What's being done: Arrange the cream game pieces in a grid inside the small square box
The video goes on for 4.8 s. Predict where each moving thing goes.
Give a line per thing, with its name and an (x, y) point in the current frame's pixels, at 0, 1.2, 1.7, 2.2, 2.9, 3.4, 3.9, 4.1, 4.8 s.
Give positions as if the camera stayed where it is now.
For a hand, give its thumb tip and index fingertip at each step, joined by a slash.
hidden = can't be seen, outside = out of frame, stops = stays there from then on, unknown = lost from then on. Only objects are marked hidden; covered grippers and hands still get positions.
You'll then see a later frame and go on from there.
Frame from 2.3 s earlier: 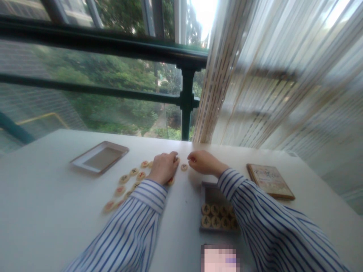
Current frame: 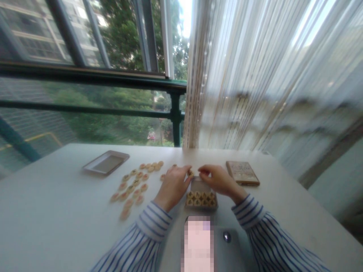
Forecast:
round cream game piece: (190, 172) (199, 175) (201, 177) (203, 178) (204, 175) stops
left hand: (191, 177)/(193, 169) (200, 176)/(199, 174) (202, 179)/(201, 176) (203, 180)/(203, 177) (203, 181)/(203, 174) (205, 177)/(203, 172) stops
right hand: (202, 175)/(197, 172) (209, 174)/(207, 174) (207, 177)/(206, 178) (207, 177)/(206, 178) (206, 176)/(206, 176) (206, 173)/(206, 173) stops

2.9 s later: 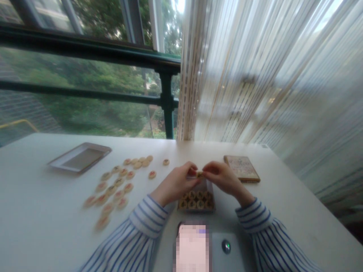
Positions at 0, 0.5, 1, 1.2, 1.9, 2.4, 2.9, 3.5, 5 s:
round cream game piece: (200, 173) (199, 171) (199, 170) (199, 171) (200, 171) (199, 171) (199, 170) (199, 171) (207, 181)
left hand: (199, 180)/(199, 172) (202, 176)/(199, 169) (201, 174)/(199, 170) (200, 175)/(200, 170) (200, 176)/(200, 169) (198, 173)/(198, 167) (197, 171)/(198, 166) (197, 170)/(198, 168) (185, 169)/(187, 167)
right hand: (203, 174)/(202, 173) (202, 171)/(203, 170) (202, 172)/(202, 171) (203, 171)/(202, 170) (203, 171)/(202, 170) (202, 172)/(201, 169) (202, 175)/(199, 169) (202, 178)/(198, 170) (207, 182)/(206, 180)

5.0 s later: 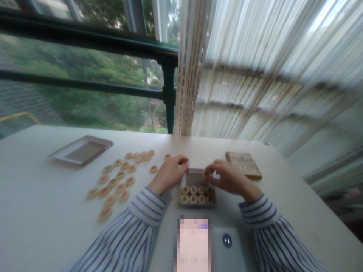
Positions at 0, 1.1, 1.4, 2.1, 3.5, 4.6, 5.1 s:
right hand: (209, 178)/(207, 175) (209, 183)/(209, 181) (209, 183)/(209, 181) (209, 184)/(210, 182) (212, 184)/(207, 183) (213, 184)/(208, 183) (212, 183)/(209, 179)

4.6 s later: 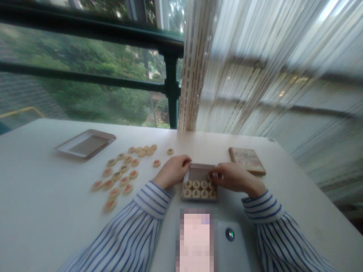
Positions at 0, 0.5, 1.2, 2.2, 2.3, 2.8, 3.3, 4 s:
right hand: (215, 179)/(210, 178) (215, 178)/(211, 174) (218, 187)/(209, 184) (218, 188)/(210, 189) (218, 188)/(211, 189) (218, 187)/(211, 189) (219, 187)/(208, 183) (218, 180)/(216, 180)

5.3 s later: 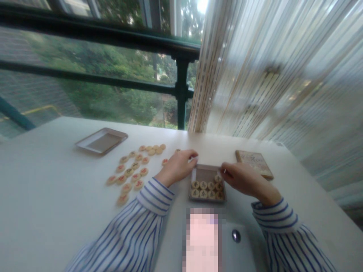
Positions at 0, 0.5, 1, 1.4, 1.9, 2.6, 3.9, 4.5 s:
left hand: (197, 160)/(199, 157) (187, 155)/(189, 153) (166, 159)/(168, 155) (147, 159)/(150, 155) (147, 161)/(150, 156) (171, 152)/(173, 146) (176, 157)/(179, 148) (175, 155)/(178, 146)
right hand: (222, 173)/(223, 175) (223, 172)/(223, 173) (221, 173)/(220, 176) (217, 179)/(214, 180) (213, 178)/(208, 178) (201, 157)/(198, 156) (181, 155)/(183, 154) (180, 154)/(182, 154)

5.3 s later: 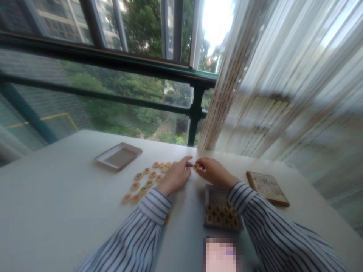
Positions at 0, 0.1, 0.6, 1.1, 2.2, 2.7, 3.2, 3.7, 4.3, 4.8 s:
round cream game piece: (197, 166) (197, 167) (202, 170) (207, 178) (218, 196) (218, 197) (217, 194) (217, 194) (220, 193) (228, 194)
left hand: (189, 169)/(193, 157) (190, 168)/(194, 158) (196, 170)/(200, 160) (204, 182)/(207, 174) (217, 197)/(219, 195) (216, 198)/(217, 193) (213, 196)/(213, 192) (213, 197)/(213, 192) (211, 195)/(210, 193) (207, 195)/(207, 192)
right hand: (197, 170)/(196, 166) (197, 170)/(196, 166) (204, 174)/(201, 169) (211, 185)/(206, 177) (224, 207)/(216, 197) (222, 206)/(216, 196) (221, 203)/(215, 194) (219, 204)/(214, 194) (223, 200)/(219, 194) (229, 199)/(226, 196)

